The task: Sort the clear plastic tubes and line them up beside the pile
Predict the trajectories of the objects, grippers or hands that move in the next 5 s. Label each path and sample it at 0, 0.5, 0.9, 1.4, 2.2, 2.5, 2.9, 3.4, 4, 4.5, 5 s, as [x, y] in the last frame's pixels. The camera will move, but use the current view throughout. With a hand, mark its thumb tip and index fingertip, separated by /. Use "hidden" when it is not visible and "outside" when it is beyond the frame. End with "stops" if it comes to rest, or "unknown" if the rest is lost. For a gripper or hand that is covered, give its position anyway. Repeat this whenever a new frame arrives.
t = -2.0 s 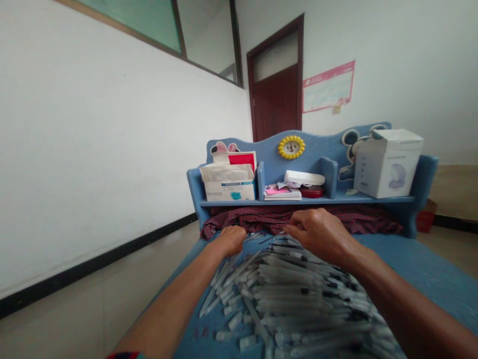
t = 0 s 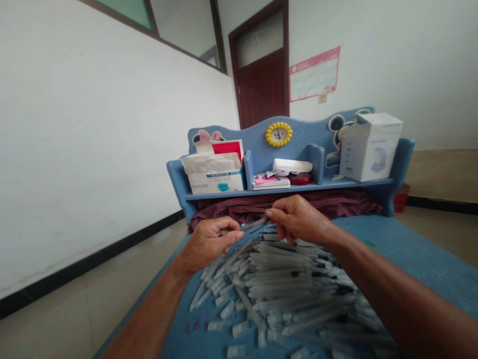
clear plastic pen tube: [252, 224] [256, 231] [258, 230] [258, 231] [260, 232] [259, 231] [257, 234] [225, 234] [237, 241] [232, 241] [253, 246]
thin pen refill: hidden hidden hidden hidden hidden hidden hidden [278, 208] [224, 270] hidden hidden
left hand: [243, 236]/[239, 238] [248, 239]/[245, 244] [250, 239]/[247, 245] [251, 239]/[247, 250] [255, 246]/[248, 250] [254, 244]/[248, 256] [253, 246]/[247, 256] [222, 242]/[217, 247] [234, 249]/[229, 254] [232, 249]/[226, 254] [249, 256]/[244, 261]
right hand: [266, 215]/[276, 227] [265, 220]/[272, 227] [268, 221]/[273, 227] [271, 225]/[274, 229] [275, 230]/[273, 223] [275, 228]/[272, 224] [276, 229]/[271, 230] [286, 210]/[284, 213] [251, 279]/[246, 285] [244, 263]/[244, 262] [263, 236]/[265, 235]

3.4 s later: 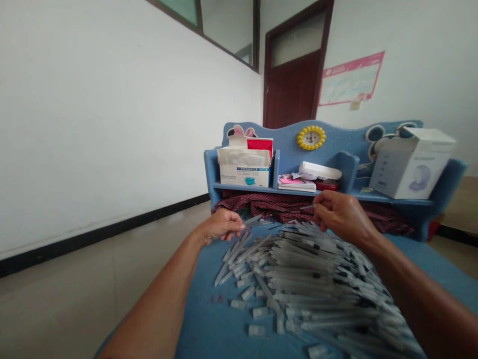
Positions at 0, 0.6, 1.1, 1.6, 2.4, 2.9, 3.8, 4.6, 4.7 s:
clear plastic pen tube: [251, 221] [259, 230] [255, 230] [278, 237] [314, 250] [322, 274] hidden hidden hidden
clear plastic pen tube: hidden hidden hidden hidden hidden hidden hidden [272, 215] [286, 211]
thin pen refill: [308, 206] [250, 253] hidden hidden hidden hidden hidden hidden hidden
left hand: [249, 228]/[242, 232] [256, 237]/[251, 241] [254, 237]/[248, 240] [274, 245]/[268, 249] [289, 260]/[267, 278] [233, 291]/[232, 298] [248, 227]/[246, 222] [262, 219]/[261, 221] [271, 221]/[272, 223]
right hand: [315, 209]/[313, 212] [275, 266]/[269, 271] [267, 251]/[265, 250] [289, 229]/[289, 230] [342, 261]/[356, 279] [339, 265]/[341, 270] [284, 233]/[276, 237] [321, 225]/[319, 232] [325, 216]/[322, 224]

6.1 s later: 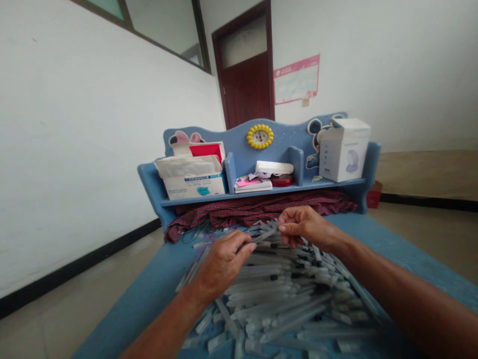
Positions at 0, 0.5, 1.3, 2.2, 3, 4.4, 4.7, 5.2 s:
clear plastic pen tube: [263, 236] [263, 236] [262, 236] [262, 233] [242, 231] [246, 237] [260, 247] [252, 267]
left hand: [252, 245]/[253, 251] [252, 245]/[252, 252] [252, 245]/[251, 253] [251, 244]/[249, 253] [229, 242]/[225, 247] [239, 246]/[233, 253] [253, 257]/[249, 262] [227, 289]/[220, 302]
right hand: [276, 229]/[283, 230] [274, 226]/[280, 230] [273, 227]/[279, 232] [278, 229]/[282, 225] [286, 213]/[291, 217] [290, 217]/[300, 229] [267, 245]/[269, 244] [278, 274]/[293, 286]

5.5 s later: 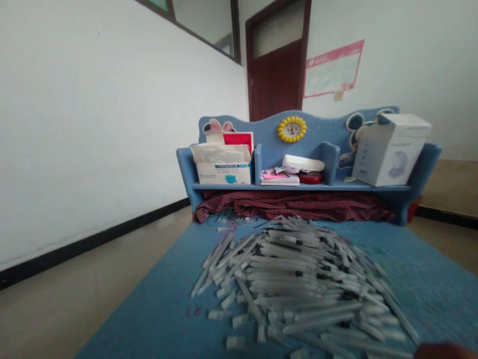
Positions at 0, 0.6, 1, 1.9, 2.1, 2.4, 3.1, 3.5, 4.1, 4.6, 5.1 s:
clear plastic pen tube: hidden hidden hidden [247, 214] [284, 221] [296, 231] [299, 237] stops

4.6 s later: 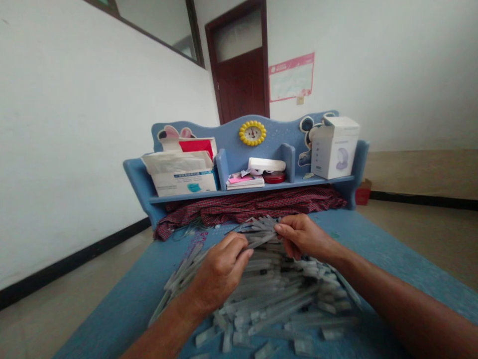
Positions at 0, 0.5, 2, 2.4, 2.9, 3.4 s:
clear plastic pen tube: [260, 240] [259, 240] [205, 217] [210, 227] [214, 226] [216, 224]
left hand: [248, 251]/[251, 254] [248, 250]/[251, 254] [197, 225]/[196, 233] [206, 234]/[203, 243] [208, 234]/[208, 243] [209, 235]/[208, 243]
right hand: [272, 226]/[282, 241] [273, 225]/[284, 240] [283, 214]/[288, 214] [225, 236]/[222, 243] [226, 228]/[227, 235] [220, 229]/[222, 237]

